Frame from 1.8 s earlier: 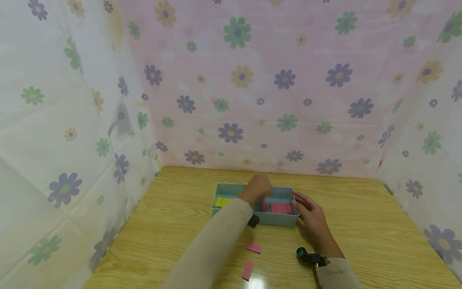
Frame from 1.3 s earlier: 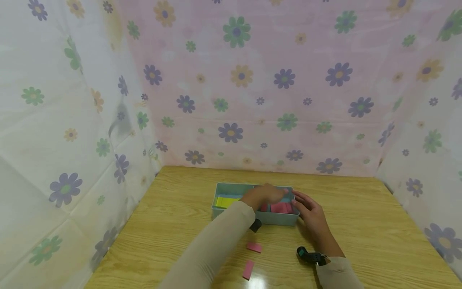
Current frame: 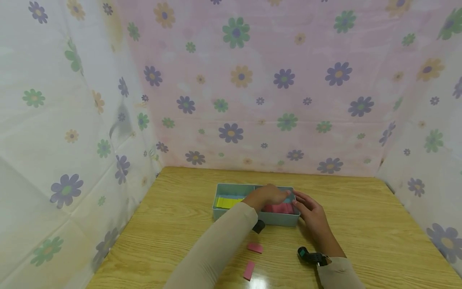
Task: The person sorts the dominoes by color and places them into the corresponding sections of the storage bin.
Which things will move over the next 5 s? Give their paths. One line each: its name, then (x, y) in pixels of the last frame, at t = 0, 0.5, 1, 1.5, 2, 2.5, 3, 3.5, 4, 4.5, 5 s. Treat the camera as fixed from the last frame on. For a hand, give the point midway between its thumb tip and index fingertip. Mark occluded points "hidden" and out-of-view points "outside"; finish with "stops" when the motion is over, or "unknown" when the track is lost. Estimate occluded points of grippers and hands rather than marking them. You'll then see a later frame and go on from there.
pink domino: (255, 247) (255, 247) (255, 247) (255, 247) (255, 247) (258, 248) (257, 243) (257, 243) (257, 242) (260, 237) (265, 226)
left hand: (290, 194) (283, 182) (273, 212) (265, 235) (263, 246) (263, 249) (262, 247) (262, 247) (262, 247) (265, 239) (270, 229)

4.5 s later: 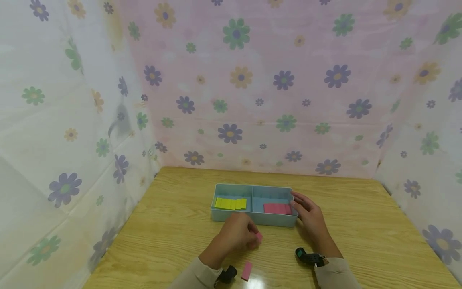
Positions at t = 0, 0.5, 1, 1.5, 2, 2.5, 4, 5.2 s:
pink domino: (258, 238) (263, 227) (262, 218) (265, 202) (267, 197) (267, 198) (260, 207) (262, 208)
left hand: (264, 240) (268, 229) (268, 216) (272, 201) (273, 195) (272, 197) (265, 193) (285, 183)

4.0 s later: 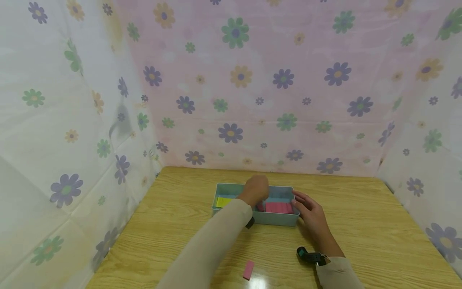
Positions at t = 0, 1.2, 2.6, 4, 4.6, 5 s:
pink domino: (248, 270) (248, 270) (248, 270) (252, 260) (253, 248) (256, 237)
left hand: (266, 193) (286, 182) (261, 206) (257, 262) (259, 253) (261, 238)

